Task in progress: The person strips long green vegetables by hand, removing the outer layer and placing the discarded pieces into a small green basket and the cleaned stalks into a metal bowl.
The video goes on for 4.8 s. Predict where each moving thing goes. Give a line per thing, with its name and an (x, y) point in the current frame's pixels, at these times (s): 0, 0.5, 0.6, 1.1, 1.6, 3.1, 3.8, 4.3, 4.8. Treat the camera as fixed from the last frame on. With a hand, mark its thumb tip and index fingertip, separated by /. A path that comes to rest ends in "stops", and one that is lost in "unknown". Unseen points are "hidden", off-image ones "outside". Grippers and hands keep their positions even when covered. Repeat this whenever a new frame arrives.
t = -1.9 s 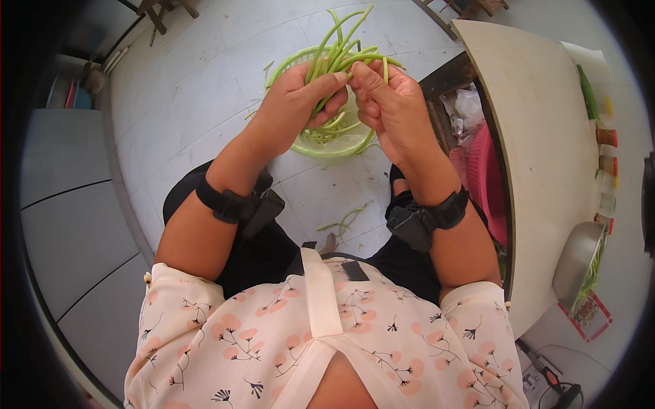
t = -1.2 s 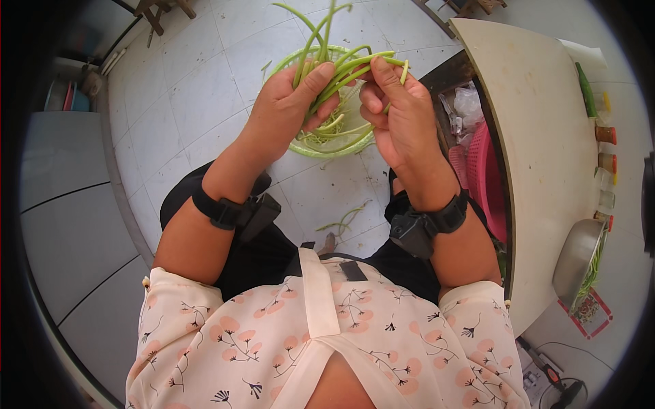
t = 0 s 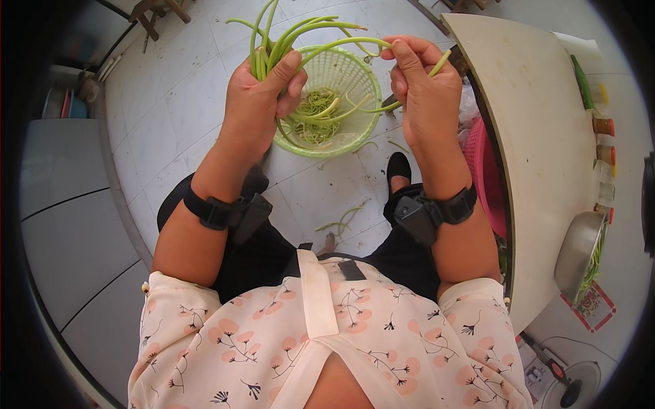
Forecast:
bunch of long green stalks: (266, 63) (297, 66) (306, 69) (293, 89) (264, 69) (289, 78) (276, 72) (275, 71) (285, 78)
small bunch of peeled green stalks: (394, 104) (370, 110) (384, 106) (438, 87) (383, 102) (375, 123) (375, 134) (372, 135) (366, 143)
long green stalk: (317, 51) (348, 60) (367, 57) (400, 62) (327, 59) (357, 109) (341, 117) (339, 125) (348, 134)
left hand: (299, 47)/(298, 58) (333, 55)/(329, 66) (343, 62)/(338, 72) (329, 94)/(329, 94) (300, 63)/(308, 60) (328, 82)/(330, 77) (313, 67)/(318, 65) (312, 70)/(317, 65) (322, 81)/(327, 77)
right hand: (402, 35)/(394, 34) (388, 39)/(356, 34) (419, 31)/(388, 26) (503, 39)/(480, 25) (388, 58)/(377, 57) (350, 82)/(348, 81) (344, 98)/(327, 103) (342, 112)/(324, 117) (344, 96)/(334, 100)

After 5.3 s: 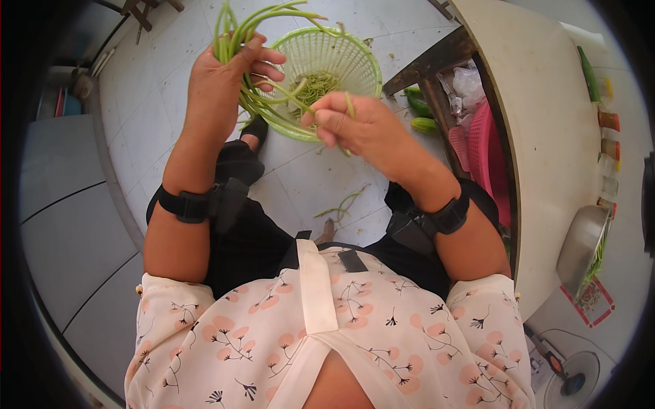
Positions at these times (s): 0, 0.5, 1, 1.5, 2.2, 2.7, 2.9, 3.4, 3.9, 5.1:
bunch of long green stalks: (233, 51) (149, 64) (188, 59) (272, 90) (242, 93) (250, 88) (250, 89) (246, 79) (267, 79) (262, 73)
small bunch of peeled green stalks: (348, 133) (329, 181) (323, 161) (348, 121) (325, 118) (330, 110) (328, 118) (346, 102) (359, 101) (349, 114)
long green stalk: (302, 104) (285, 198) (280, 173) (310, 130) (298, 137) (300, 126) (302, 130) (324, 126) (336, 124) (352, 167)
left hand: (264, 34)/(273, 35) (157, 35)/(171, 50) (215, 46)/(219, 69) (311, 105)/(294, 115) (280, 100)/(270, 111) (290, 96)/(277, 108) (293, 98)/(276, 110) (293, 82)/(255, 97) (316, 86)/(283, 100) (309, 95)/(266, 94)
right hand: (320, 108)/(308, 118) (293, 196)/(299, 199) (295, 168)/(293, 171) (317, 108)/(316, 103) (300, 114)/(300, 112) (307, 104)/(310, 101) (308, 111)/(312, 105) (319, 92)/(316, 91) (334, 77)/(325, 84) (328, 102)/(332, 98)

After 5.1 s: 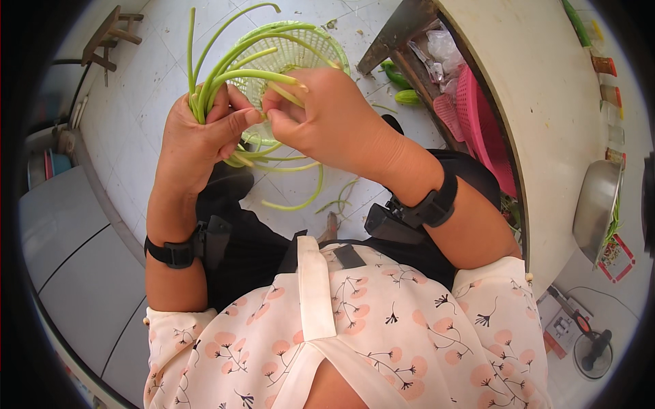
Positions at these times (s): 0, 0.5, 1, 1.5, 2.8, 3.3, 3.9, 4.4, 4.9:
bunch of long green stalks: (203, 102) (199, 111) (202, 102) (199, 94) (202, 78) (202, 76) (239, 64) (208, 68) (216, 78)
small bunch of peeled green stalks: (305, 118) (312, 145) (310, 118) (310, 96) (388, 71) (438, 67) (399, 82) (389, 81) (369, 65)
long green stalk: (320, 174) (339, 206) (324, 180) (356, 183) (336, 98) (403, 113) (312, 72) (313, 55) (328, 54)
left hand: (258, 109)/(213, 122) (253, 109)/(207, 128) (256, 101)/(214, 120) (251, 86)/(209, 108) (247, 58)/(219, 81) (233, 42)/(216, 62) (275, 22)/(279, 24) (211, 19)/(235, 24) (234, 28)/(226, 58)
right hand: (279, 110)/(284, 104) (269, 104)/(271, 117) (273, 105)/(276, 108) (272, 98)/(272, 92) outside/(389, 5) outside (407, 3)/(387, 15) (393, 7)/(377, 11) (391, 1)/(361, 3)

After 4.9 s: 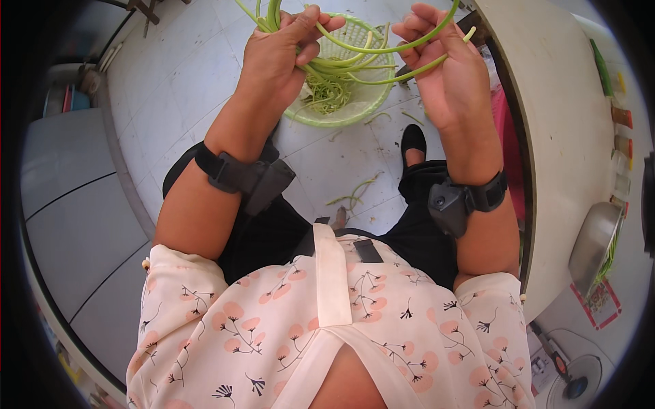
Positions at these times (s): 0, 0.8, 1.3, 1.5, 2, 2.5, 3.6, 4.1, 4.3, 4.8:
bunch of long green stalks: (287, 41) (296, 35) (318, 40) (321, 45) (273, 70) (269, 83) (270, 46) (278, 58) (281, 63) (288, 63)
small bunch of peeled green stalks: (425, 67) (427, 79) (384, 89) (392, 87) (405, 75) (394, 67) (403, 48) (392, 65) (396, 76) (359, 128)
long green stalk: (394, 49) (446, 23) hidden hidden hidden hidden hidden hidden hidden hidden
left hand: (315, 2)/(301, 26) (313, 5)/(327, 40) (354, 28)/(357, 59) (352, 30)/(367, 57) (300, 3)/(317, 20) (280, 9)/(296, 22) (300, 13)/(304, 30) (308, 28)/(318, 33) (313, 36)/(322, 42) (327, 35)/(333, 48)
right hand: (455, 20)/(430, 14) (438, 1)/(427, 5) (388, 16)/(377, 23) (412, 12)/(401, 17) (393, 15)/(385, 18) (379, 26)/(378, 25) (371, 22)/(380, 12) (363, 46)/(377, 34) (360, 58)/(373, 55) (357, 53)/(347, 70)

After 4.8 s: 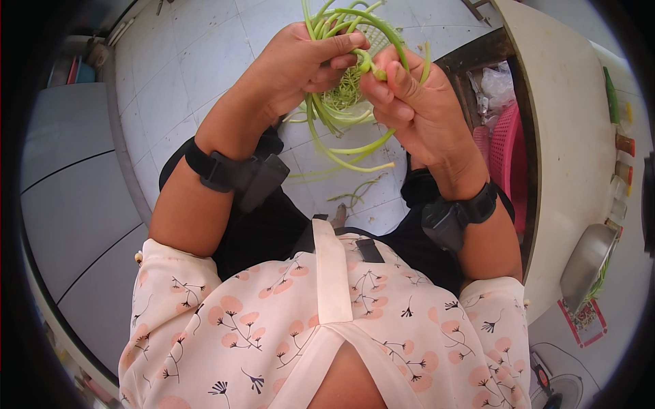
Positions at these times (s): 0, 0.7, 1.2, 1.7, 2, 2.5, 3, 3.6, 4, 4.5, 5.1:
bunch of long green stalks: (319, 51) (291, 31) (307, 16) (350, 31) (351, 43) (327, 53) (303, 26) (331, 41) (338, 44) (350, 38) (338, 18)
small bunch of peeled green stalks: (394, 128) (426, 100) (400, 91) (428, 82) (458, 81) (495, 88) (493, 96) (408, 98) (416, 115) (413, 101) (412, 98)
long green stalk: hidden hidden hidden (405, 35) (423, 47) (438, 77) (423, 44) (375, 67) (381, 78) (392, 56) (398, 50)
left hand: (364, 29)/(368, 42) outside outside/(349, 4) (389, 26)/(385, 40) (380, 51)/(377, 56) (368, 60)/(364, 63) (346, 30)/(343, 32) (366, 55)/(360, 48) (369, 57)/(362, 52) (389, 43)/(383, 37) (381, 16)/(372, 18)
right hand: (404, 52)/(389, 67) (419, 29)/(419, 35) (381, 17)/(374, 12) (452, 8)/(429, 6) (503, 18)/(480, 13) (544, 39)/(532, 40) (527, 36)/(503, 39) (391, 65)/(378, 63) (391, 72)/(372, 85) (397, 50)/(382, 47) (401, 38)/(384, 39)

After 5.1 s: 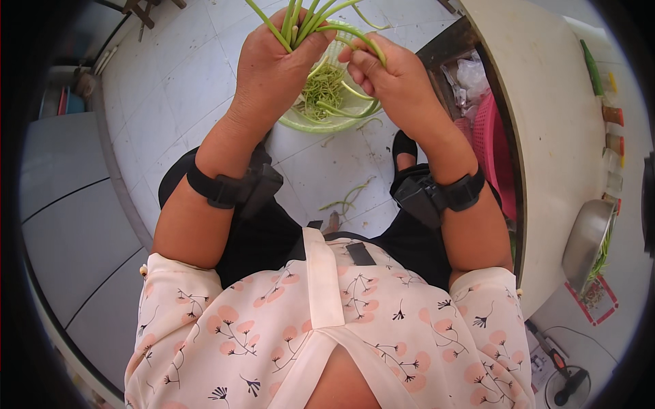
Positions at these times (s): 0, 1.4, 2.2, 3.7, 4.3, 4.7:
bunch of long green stalks: (295, 36) (287, 71) (297, 87) (289, 55) (292, 44) (259, 28)
small bunch of peeled green stalks: (377, 100) (458, 76) (375, 87) (450, 69) (448, 74) (454, 89)
long green stalk: (356, 56) (400, 76) hidden hidden hidden hidden
long green stalk: hidden hidden hidden (393, 31) (396, 27) outside
left hand: (334, 26)/(327, 30) (335, 10)/(334, 20) (339, 24)/(347, 38) (322, 55)/(325, 54) (314, 45)/(322, 43) (289, 14)/(296, 17)
right hand: (357, 44)/(343, 48) (488, 24)/(462, 24) (390, 12)/(390, 24) (511, 15)/(483, 5) (506, 19)/(477, 8) (480, 22)/(470, 28)

